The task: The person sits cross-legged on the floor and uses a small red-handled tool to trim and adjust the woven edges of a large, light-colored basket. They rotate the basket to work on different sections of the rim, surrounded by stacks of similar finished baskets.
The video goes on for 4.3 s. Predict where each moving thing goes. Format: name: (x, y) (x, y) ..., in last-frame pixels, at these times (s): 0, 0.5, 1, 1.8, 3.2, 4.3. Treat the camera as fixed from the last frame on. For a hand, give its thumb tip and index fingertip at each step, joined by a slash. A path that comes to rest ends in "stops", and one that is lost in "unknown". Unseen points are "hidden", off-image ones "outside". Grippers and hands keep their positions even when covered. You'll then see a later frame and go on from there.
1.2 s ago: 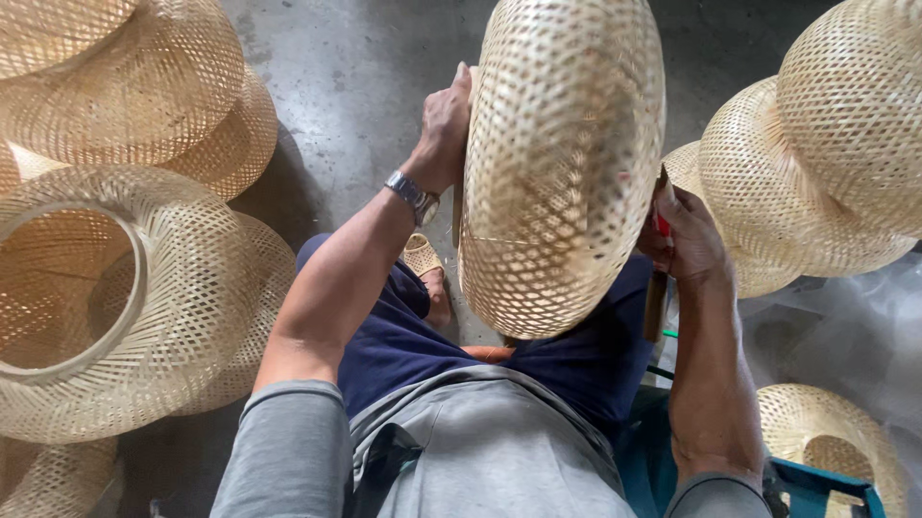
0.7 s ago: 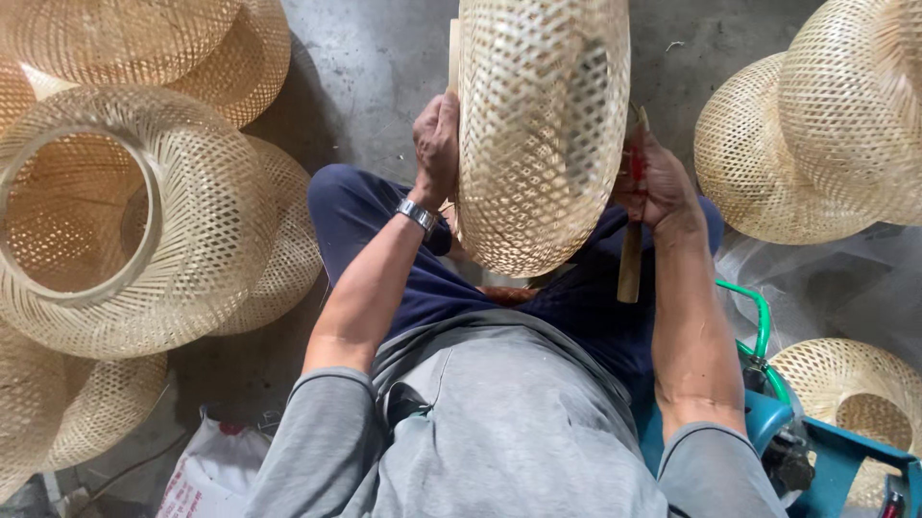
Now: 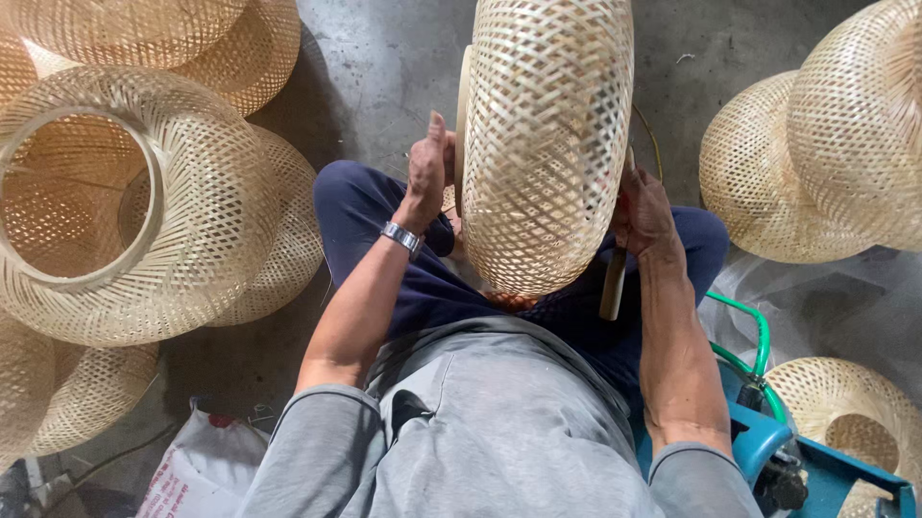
large woven bamboo basket: (547, 141) (559, 100) (563, 69) (531, 91) (601, 95) (653, 105)
red-handled tool with wooden-handled knife: (622, 223) (624, 201) (649, 159) (628, 159) (612, 100) (631, 126)
left hand: (435, 118)/(471, 145) (456, 42)/(486, 68) (446, 92)/(469, 111) (433, 110)/(468, 116) (436, 167)/(428, 141) (451, 167)/(441, 141)
right hand: (629, 160)/(611, 175) (626, 165)/(610, 183) (683, 90)/(638, 111) (616, 134)/(604, 147) (578, 119)/(610, 112) (599, 126)/(635, 106)

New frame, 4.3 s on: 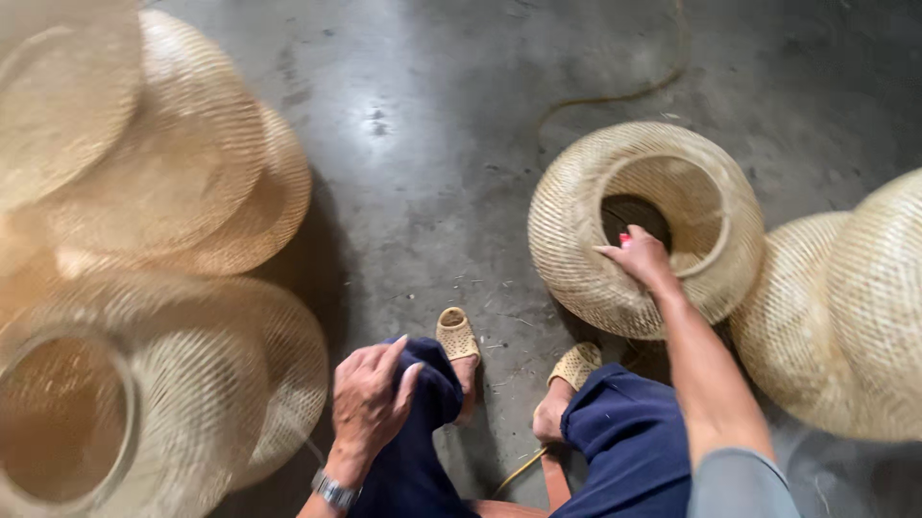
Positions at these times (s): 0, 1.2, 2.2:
large woven bamboo basket: (645, 230) (721, 398) (721, 398)
red-handled tool with wooden-handled knife: (625, 240) (798, 455) outside
left hand: (416, 366)/(402, 337) (471, 457)/(470, 418) (479, 419)/(473, 395)
right hand: (589, 242)/(627, 216) (754, 478)/(754, 475) outside

